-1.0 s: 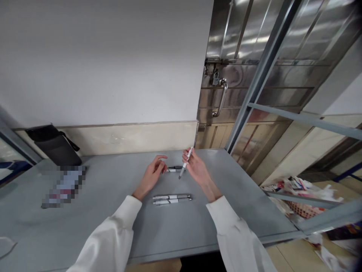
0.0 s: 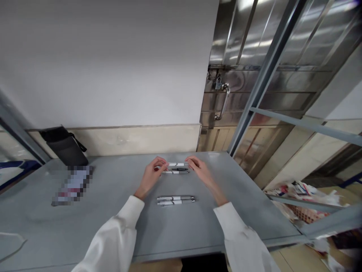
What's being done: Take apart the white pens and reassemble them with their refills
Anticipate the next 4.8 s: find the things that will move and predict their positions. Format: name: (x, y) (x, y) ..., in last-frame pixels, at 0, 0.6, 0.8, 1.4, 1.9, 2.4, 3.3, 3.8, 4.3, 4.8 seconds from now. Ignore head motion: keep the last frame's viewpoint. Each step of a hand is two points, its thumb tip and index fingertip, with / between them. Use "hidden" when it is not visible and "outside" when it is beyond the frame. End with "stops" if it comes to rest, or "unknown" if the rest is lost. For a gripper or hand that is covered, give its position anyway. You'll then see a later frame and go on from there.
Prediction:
white pen with grey grip: (176, 165) (173, 185) (173, 190) (172, 195) stops
left hand: (167, 163)/(166, 164) (163, 187)/(164, 187) (161, 192)/(162, 190) (160, 191)/(161, 192) (168, 172)/(171, 172) (172, 174)/(174, 171) (173, 177)/(174, 175) (172, 172)/(173, 172) (173, 170)/(175, 172) (171, 169)/(173, 174)
right hand: (188, 160)/(186, 162) (184, 183)/(183, 187) (183, 188)/(183, 190) (183, 189)/(183, 193) (190, 169)/(187, 174) (190, 170)/(187, 175) (190, 171)/(187, 175) (187, 166)/(184, 165) (185, 167)/(184, 173) (185, 167)/(183, 174)

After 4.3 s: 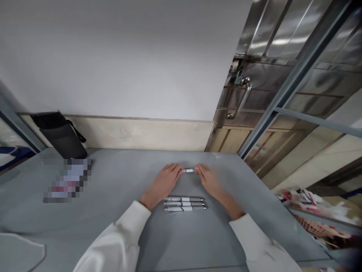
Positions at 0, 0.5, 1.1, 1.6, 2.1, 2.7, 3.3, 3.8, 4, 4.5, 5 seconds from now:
left hand: (184, 172)/(185, 173) (181, 170)/(183, 176) (180, 171)/(180, 174) (180, 172)/(179, 176) (180, 172)/(180, 176) (179, 170)/(178, 175) (179, 168)/(181, 169) stops
right hand: (197, 168)/(195, 175) (197, 168)/(195, 176) (194, 170)/(192, 172) (195, 171)/(192, 170) (195, 171)/(191, 171) (194, 168)/(191, 168) (200, 164)/(197, 164) (207, 160)/(203, 161) (208, 160)/(204, 161) (208, 160)/(203, 163) (207, 159)/(202, 167)

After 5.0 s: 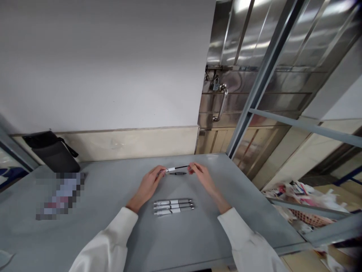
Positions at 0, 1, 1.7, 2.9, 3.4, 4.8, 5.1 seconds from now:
right hand: (191, 163)/(188, 171) (192, 162)/(190, 162) (196, 159)/(193, 169) (191, 162)/(190, 169) (192, 162)/(190, 169) (184, 168)/(183, 172) (183, 169)/(183, 174)

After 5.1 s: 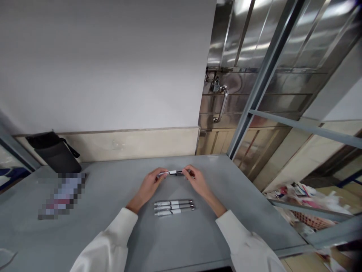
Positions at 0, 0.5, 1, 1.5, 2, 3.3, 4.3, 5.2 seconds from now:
white pen with grey grip: (171, 172) (171, 171) (169, 170) (172, 172) (174, 175) (174, 174) (165, 178) (196, 173)
right hand: (183, 169)/(184, 174) (189, 165)/(184, 169) (190, 164)/(188, 164) (184, 169)/(183, 168) (182, 170)/(181, 172) (184, 169)/(180, 170) (178, 175)/(173, 174) (208, 158)/(207, 165)

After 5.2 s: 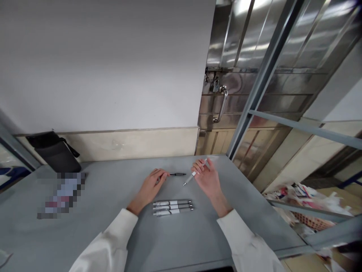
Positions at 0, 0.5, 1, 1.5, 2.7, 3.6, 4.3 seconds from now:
white pen with grey grip: (195, 173) (197, 171) (197, 171) (197, 171) (197, 171) (177, 180) (171, 187)
left hand: (167, 174)/(171, 177) (160, 171)/(162, 177) (161, 172)/(162, 180) (163, 173)/(164, 181) (163, 174)/(165, 180) (169, 175)/(168, 175) (161, 188)/(162, 188)
right hand: (207, 158)/(206, 165) (210, 158)/(207, 163) (209, 158)/(207, 163) (210, 158)/(208, 162) (210, 157)/(209, 164) (180, 174)/(176, 178) (182, 185)/(182, 189)

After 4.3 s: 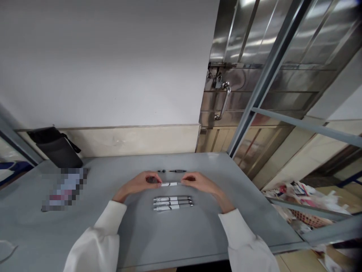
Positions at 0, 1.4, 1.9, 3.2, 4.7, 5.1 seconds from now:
white pen with grey grip: (171, 184) (172, 195) stops
black pen: (172, 171) (174, 168) (172, 166) (172, 170) (169, 166) (168, 163)
left hand: (162, 184)/(162, 185) (167, 169)/(168, 169) (168, 170)/(169, 168) (168, 170)/(168, 173) (167, 167)/(169, 169) (165, 166)/(166, 165)
right hand: (183, 182)/(182, 185) (185, 168)/(184, 173) (179, 167)/(178, 171) (177, 172)/(177, 170) (183, 163)/(182, 162) (189, 158)/(189, 158)

